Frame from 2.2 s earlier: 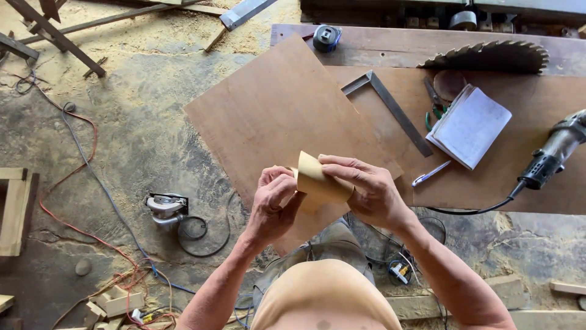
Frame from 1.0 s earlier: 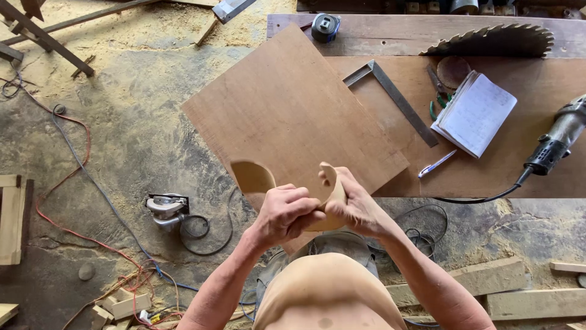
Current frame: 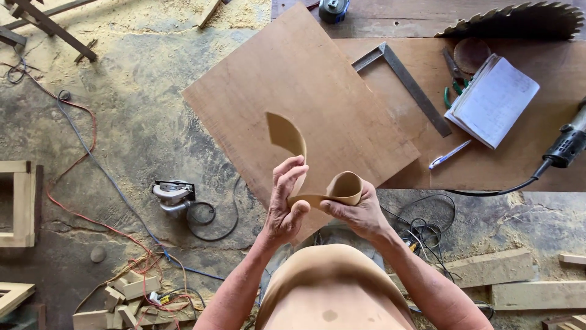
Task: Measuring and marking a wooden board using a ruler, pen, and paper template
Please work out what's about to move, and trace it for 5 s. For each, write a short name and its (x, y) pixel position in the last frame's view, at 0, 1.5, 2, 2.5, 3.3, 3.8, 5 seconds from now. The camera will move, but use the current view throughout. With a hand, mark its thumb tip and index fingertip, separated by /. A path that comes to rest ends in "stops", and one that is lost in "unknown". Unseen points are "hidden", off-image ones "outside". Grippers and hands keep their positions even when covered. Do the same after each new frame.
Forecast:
tan curved paper template: (309, 200) (327, 162) (326, 177) (332, 154) (366, 156) (375, 119) (354, 132)
left hand: (308, 209)/(305, 165) (311, 164)/(310, 152) (328, 195)/(314, 149) (334, 178)/(309, 138) (347, 122)/(368, 83) (340, 141)/(351, 104) (333, 155)/(342, 155)
right hand: (320, 205)/(328, 194) (337, 171)/(326, 154) (331, 180)/(319, 155) (342, 169)/(337, 133) (373, 113)/(360, 94) (375, 142)/(363, 79) (368, 163)/(334, 105)

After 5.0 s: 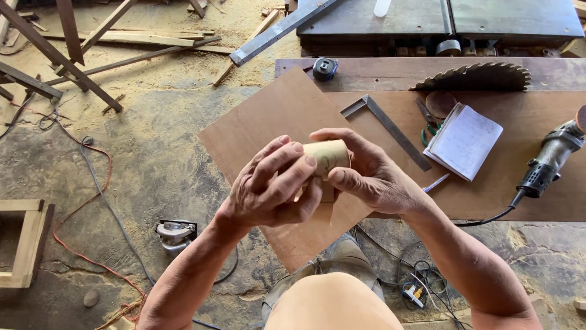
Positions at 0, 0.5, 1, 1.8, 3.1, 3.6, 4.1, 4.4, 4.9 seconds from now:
tan curved paper template: (326, 158) (321, 163) (319, 158) (305, 166) (323, 193) (350, 217) (347, 221) (347, 223) (353, 230)
left hand: (313, 177)/(317, 174) (305, 180)/(308, 167) (304, 175)/(308, 155) (293, 182)/(292, 150) (307, 183)/(300, 161) (306, 224)/(309, 212) (303, 256)/(295, 238) (318, 260)/(312, 235) (315, 268)/(320, 248)
right hand: (335, 178)/(312, 140) (321, 201)/(313, 130) (317, 180)/(314, 132) (312, 188)/(308, 143) (335, 190)/(325, 169) (397, 183)/(394, 166) (399, 197)/(410, 183) (395, 197)/(406, 183) (387, 197)/(400, 175)

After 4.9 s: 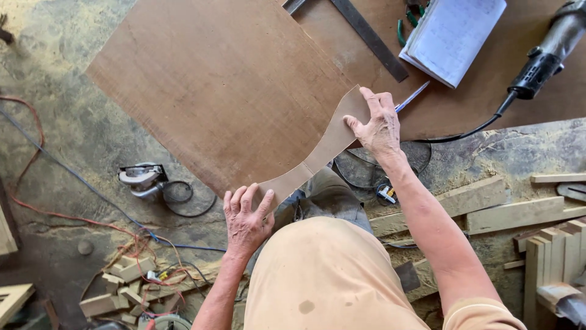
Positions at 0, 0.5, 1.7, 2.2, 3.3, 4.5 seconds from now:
tan curved paper template: (309, 167) (329, 125) (312, 160) (322, 162) (316, 168) (318, 179)
left hand: (272, 213)/(273, 194) (304, 142)/(312, 137) (317, 189)/(307, 167) (309, 185)/(318, 169) (303, 189)/(296, 180) (258, 227)/(252, 228)
right hand: (347, 120)/(362, 90) (392, 84)/(400, 42) (358, 126)/(365, 96) (364, 119)/(362, 91) (361, 121)/(362, 94) (365, 123)/(367, 96)

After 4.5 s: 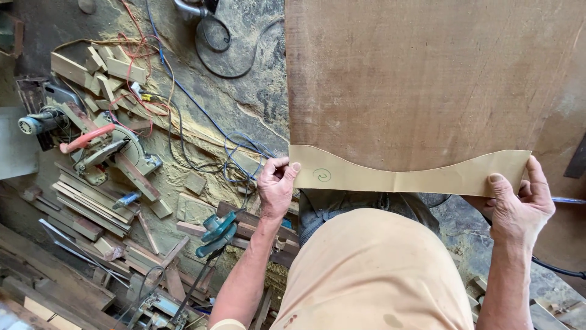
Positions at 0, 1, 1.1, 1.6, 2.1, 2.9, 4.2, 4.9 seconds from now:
left hand: (297, 166)/(289, 161) (297, 164)/(289, 154) (297, 163)/(289, 154) (297, 160)/(288, 147) (296, 159)/(287, 146) (296, 159)/(287, 146) (298, 155)/(303, 143) (293, 155)/(296, 146)
right hand: (494, 177)/(528, 157) (495, 177)/(528, 157) (495, 177)/(528, 157) (497, 178)/(531, 162) (503, 173)/(538, 157) (501, 175)/(535, 159) (485, 176)/(499, 171) (426, 171)/(484, 164)

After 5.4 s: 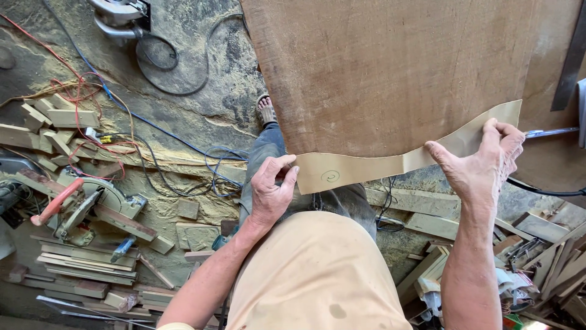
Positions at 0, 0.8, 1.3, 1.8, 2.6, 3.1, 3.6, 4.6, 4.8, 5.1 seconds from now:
left hand: (295, 168)/(293, 158) (303, 183)/(305, 163) (306, 186)/(305, 165) (301, 186)/(302, 165) (302, 185)/(301, 165) (303, 186)/(302, 164) (301, 186)/(301, 164) (299, 177)/(292, 161) (298, 177)/(285, 159) (297, 177)/(289, 166)
right hand: (427, 147)/(478, 124) (471, 130)/(529, 112) (471, 129)/(523, 108) (472, 128)/(520, 108) (479, 130)/(518, 109) (481, 132)/(519, 109) (481, 131)/(519, 108) (409, 154)/(494, 119) (411, 153)/(493, 118) (415, 152)/(491, 118)

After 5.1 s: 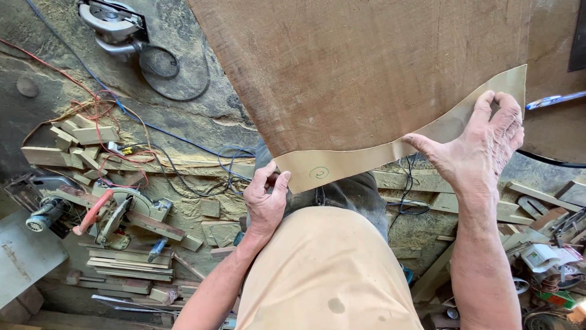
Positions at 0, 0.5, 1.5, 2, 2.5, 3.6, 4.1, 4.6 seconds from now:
tan curved paper template: (394, 150) (395, 151) (394, 152) (394, 152) (396, 152) (394, 153) (385, 162) (389, 160)
left hand: (286, 176)/(276, 165) (287, 175)/(277, 164) (285, 173)/(277, 165) (286, 174)/(278, 167) (287, 174)/(277, 166) (287, 173)/(288, 164) (285, 176)/(286, 175) (300, 178)/(291, 175)
right hand: (405, 138)/(488, 91) (423, 126)/(487, 94) (496, 94)/(526, 76) (505, 91)/(523, 74) (507, 92)/(530, 73) (429, 123)/(478, 99) (388, 151)/(474, 103) (384, 147)/(478, 97)

